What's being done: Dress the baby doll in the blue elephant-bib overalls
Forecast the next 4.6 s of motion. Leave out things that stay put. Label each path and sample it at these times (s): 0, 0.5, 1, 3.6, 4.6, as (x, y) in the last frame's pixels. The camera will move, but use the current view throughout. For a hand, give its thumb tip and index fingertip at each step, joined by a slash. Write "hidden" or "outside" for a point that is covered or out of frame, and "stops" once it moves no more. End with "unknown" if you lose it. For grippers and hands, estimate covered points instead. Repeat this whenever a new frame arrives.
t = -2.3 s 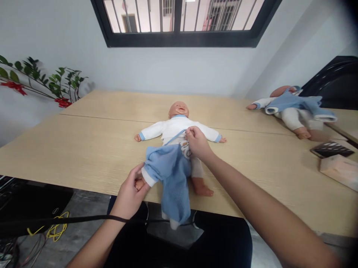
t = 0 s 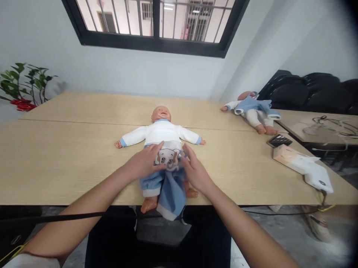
blue elephant-bib overalls: (167, 177) (169, 174) (168, 170) (165, 169) (161, 172)
left hand: (166, 165)/(166, 143) (175, 165)/(174, 151) (179, 148)/(179, 151) (162, 159)/(159, 162) (171, 177)/(174, 170)
right hand: (181, 160)/(181, 142) (190, 143)/(183, 139) (174, 230)/(168, 228) (197, 177)/(191, 173) (171, 173)/(171, 183)

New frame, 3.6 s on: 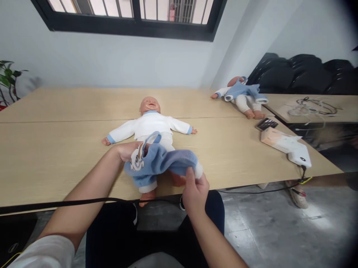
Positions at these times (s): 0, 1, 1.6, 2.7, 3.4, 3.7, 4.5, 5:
blue elephant-bib overalls: (157, 161) (153, 164) (161, 163) (160, 162) (155, 171) (154, 168) (161, 170) (163, 173)
left hand: (153, 152)/(151, 155) (162, 169)/(165, 161) (168, 164)/(175, 152) (169, 166)/(173, 163) (163, 149)/(164, 157) (176, 138)/(177, 144) (165, 155)/(175, 153) (170, 154)/(175, 155)
right hand: (189, 165)/(183, 162) (164, 164)/(164, 174) (165, 169)/(163, 168) (171, 166)/(176, 155) (175, 171)/(171, 167) (174, 174)/(162, 171) (177, 177)/(172, 154) (179, 179)/(176, 169)

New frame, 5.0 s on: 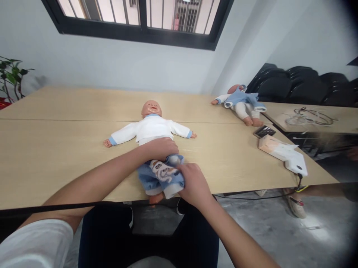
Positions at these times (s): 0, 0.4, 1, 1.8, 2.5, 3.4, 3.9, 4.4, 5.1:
blue elephant-bib overalls: (162, 176) (166, 179) (169, 176) (169, 168) (170, 168) (169, 166) (167, 168) (166, 161) (161, 155)
left hand: (169, 156)/(175, 158) (164, 142)/(171, 138) (166, 143)/(173, 142) (170, 155)/(178, 159) (168, 156)/(179, 157) (170, 157)/(179, 152) (173, 155)/(178, 150) (171, 137)/(168, 145) (161, 124)/(160, 119)
right hand: (177, 182)/(175, 172) (183, 188)/(183, 182) (184, 182)/(188, 178) (185, 169)/(182, 160) (196, 174)/(196, 174) (185, 168)/(191, 163) (181, 169)/(182, 167) (182, 174)/(185, 174) (181, 183)/(183, 190)

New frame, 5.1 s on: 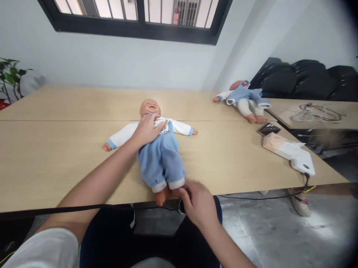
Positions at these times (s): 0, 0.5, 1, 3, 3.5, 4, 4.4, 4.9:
blue elephant-bib overalls: (161, 155) (161, 153) (159, 152) hidden (154, 152) (151, 153) (149, 156) (154, 160)
left hand: (161, 123)/(160, 118) (142, 155)/(144, 154) (142, 143)/(140, 143) unknown
right hand: (181, 185)/(184, 191) (173, 144)/(171, 141) (173, 139)/(170, 139) (181, 125)/(177, 122) (172, 144)/(171, 139) (170, 143)/(166, 140) (169, 143)/(163, 141) (175, 135)/(175, 138)

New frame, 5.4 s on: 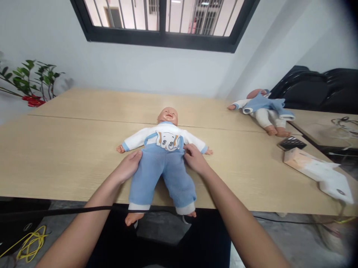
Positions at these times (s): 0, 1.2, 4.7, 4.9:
blue elephant-bib overalls: (163, 166) (168, 161) (176, 151) (176, 151)
left hand: (147, 150)/(150, 152) (150, 140)/(149, 143) unknown
right hand: (186, 154)/(181, 152) (184, 141)/(185, 144) (163, 166)/(165, 148) (173, 161)/(170, 145)

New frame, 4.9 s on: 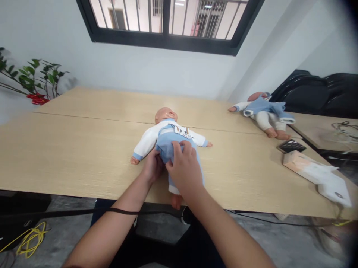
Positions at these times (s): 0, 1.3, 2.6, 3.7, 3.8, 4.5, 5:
blue elephant-bib overalls: (177, 150) (177, 158) (172, 165) (171, 167) stops
baby doll in white top: (172, 140) (171, 144) (168, 146) stops
right hand: (174, 160)/(171, 144) (161, 176)/(159, 160) (187, 156)/(186, 154) (145, 141)/(141, 140) unknown

